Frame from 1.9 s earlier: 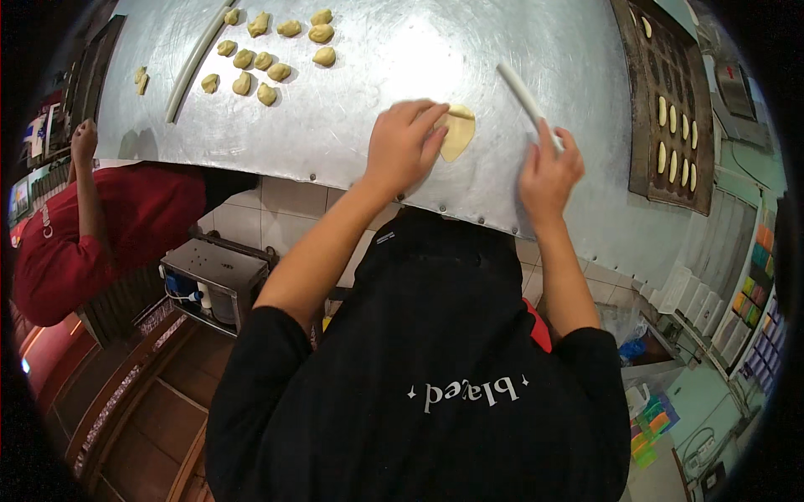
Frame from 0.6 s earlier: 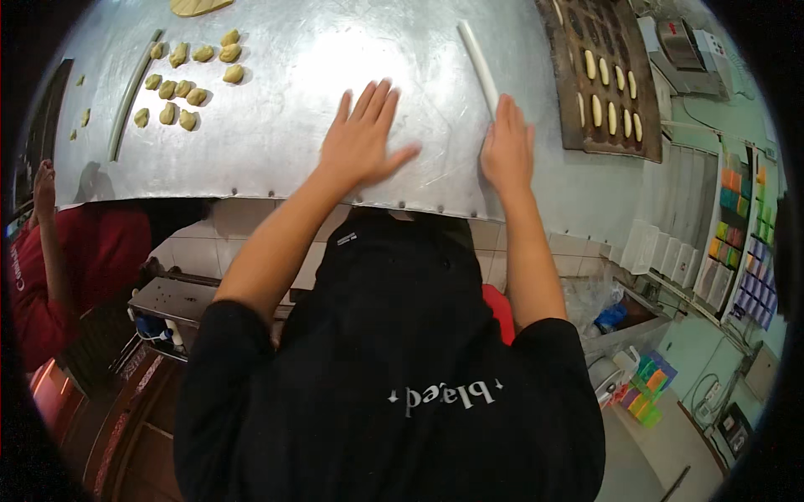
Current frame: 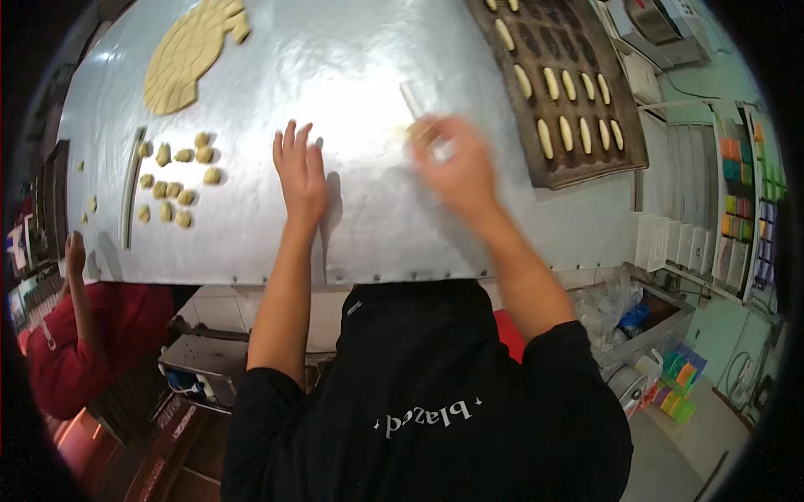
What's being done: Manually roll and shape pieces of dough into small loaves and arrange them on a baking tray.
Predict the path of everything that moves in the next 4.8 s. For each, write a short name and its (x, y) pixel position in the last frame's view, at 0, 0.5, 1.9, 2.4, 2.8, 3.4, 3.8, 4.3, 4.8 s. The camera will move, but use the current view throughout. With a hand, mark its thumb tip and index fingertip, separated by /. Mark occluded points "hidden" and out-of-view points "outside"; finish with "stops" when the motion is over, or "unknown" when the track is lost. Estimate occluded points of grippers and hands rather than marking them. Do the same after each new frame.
white rolling pin: (425, 119) (425, 119) (303, 218) (310, 232) (387, 124) stops
piece of yellow dough: (416, 129) (530, 42) (539, 37) stops
piece of yellow dough: (212, 176) (212, 176) (316, 197) (317, 194) (316, 197) (323, 223) (330, 208) (339, 189) (550, 46)
left hand: (320, 149)/(312, 124) (354, 168)/(338, 142) (317, 228)/(307, 189) (329, 247)/(306, 211) (311, 184)/(310, 172) (340, 247)/(318, 198) (361, 207)/(339, 162) (288, 132)/(286, 109) (330, 158)/(309, 128)
right hand: (429, 134)/(437, 122) (527, 43)/(537, 37) (347, 221)/(343, 193) (365, 221)/(365, 186) (331, 184)/(327, 172) (375, 212)/(374, 172) (437, 140)/(438, 108) (353, 191)/(354, 178) (551, 50)/(563, 46)

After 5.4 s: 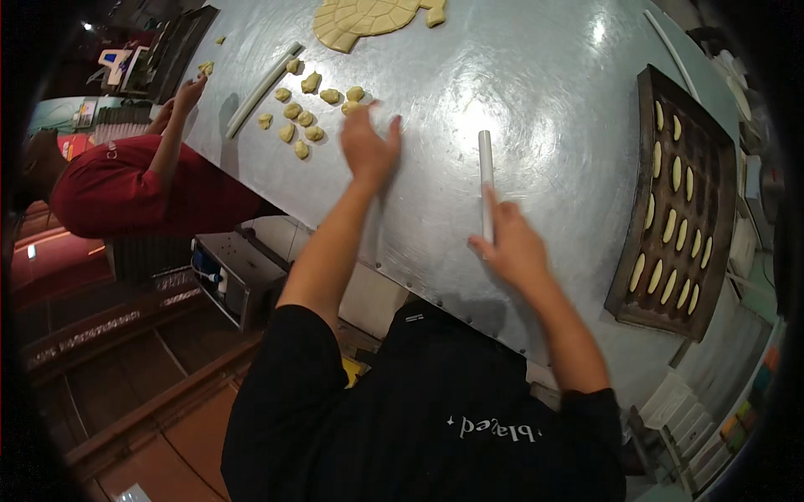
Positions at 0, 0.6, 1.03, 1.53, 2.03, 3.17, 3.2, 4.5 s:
white rolling pin: (487, 188) (454, 220) (425, 188) (492, 189) (530, 176) (530, 176) (530, 176) (520, 160)
piece of yellow dough: (350, 109) (413, 199) (427, 199) (423, 194) (423, 197) (422, 196) (424, 199) (701, 194)
left hand: (390, 125)/(377, 111) (420, 235)/(432, 206) (434, 169)/(432, 131) (408, 205)/(409, 178) (414, 210)/(418, 174) (441, 108)/(440, 81) (438, 114)/(438, 89) (474, 177)/(465, 151)
right hand: (488, 228)/(500, 184) (478, 255)/(490, 233) (444, 178)/(477, 146) (502, 231)/(509, 206) (432, 201)/(453, 174) (441, 219)/(445, 202) (441, 220)/(447, 205) (530, 191)/(532, 171)

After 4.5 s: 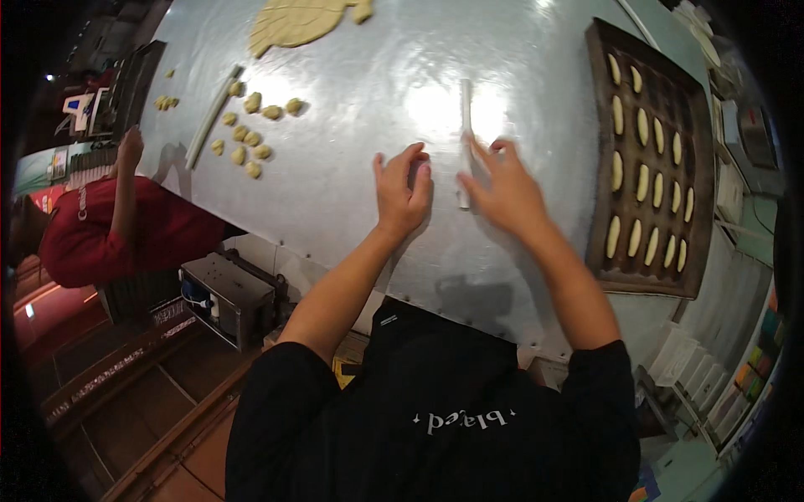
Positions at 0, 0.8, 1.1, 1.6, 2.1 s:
white rolling pin: (465, 142) (396, 235) (394, 201) (440, 192) (499, 177)
left hand: (424, 167)/(412, 142) (373, 229)/(388, 207) (383, 190)/(382, 154) (366, 216)/(373, 186) (387, 204)/(389, 193)
right hand: (483, 171)/(483, 150) (418, 252)/(427, 231) (404, 207)/(425, 178) (455, 229)/(465, 205) (409, 195)/(415, 179)

